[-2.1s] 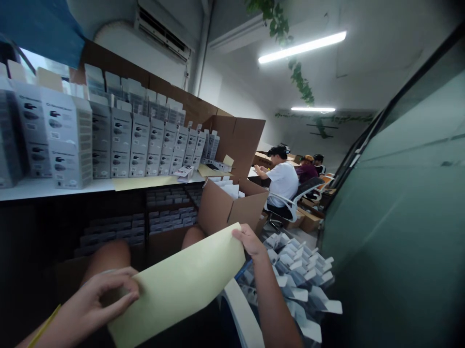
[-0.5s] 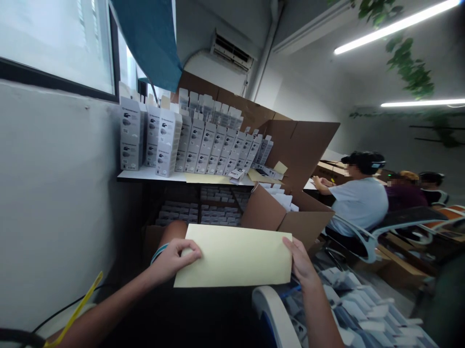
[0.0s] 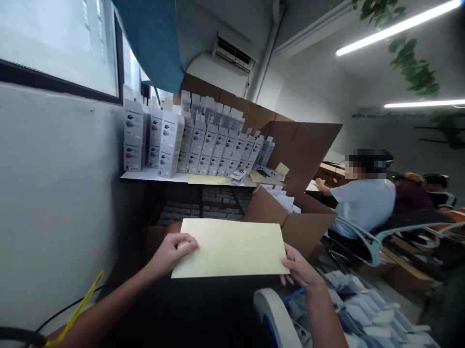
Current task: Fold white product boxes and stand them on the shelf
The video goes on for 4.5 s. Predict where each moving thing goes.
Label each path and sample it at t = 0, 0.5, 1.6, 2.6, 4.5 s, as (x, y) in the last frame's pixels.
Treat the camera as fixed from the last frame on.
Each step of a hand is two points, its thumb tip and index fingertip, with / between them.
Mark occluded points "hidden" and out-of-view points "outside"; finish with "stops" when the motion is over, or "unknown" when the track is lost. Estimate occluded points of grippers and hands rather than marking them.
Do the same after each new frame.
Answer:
long pale yellow sheet: (230, 248) (239, 234) (211, 172) (216, 177) (216, 177)
left hand: (198, 244)/(195, 251) (200, 243)/(196, 252) (185, 235)/(186, 243) (191, 248)/(190, 254) unknown
right hand: (280, 261)/(268, 246) (278, 244)/(274, 236) (231, 168)/(232, 170) (199, 248)/(198, 248) (203, 268)/(202, 265)

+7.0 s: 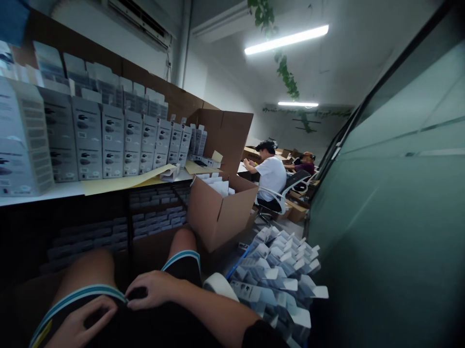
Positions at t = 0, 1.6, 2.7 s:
right hand: (125, 310)/(123, 299) (131, 311)/(124, 308) unknown

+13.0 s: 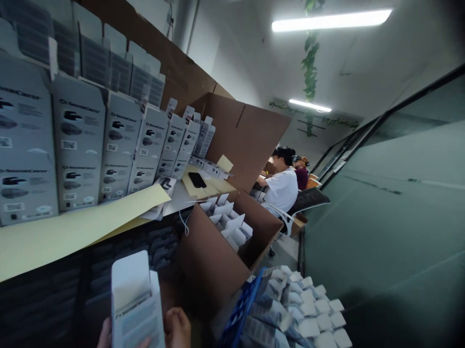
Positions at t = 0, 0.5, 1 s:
white product box with open flap: hidden (134, 343) (98, 317)
right hand: (170, 304)/(170, 319) (177, 308)/(176, 317) outside

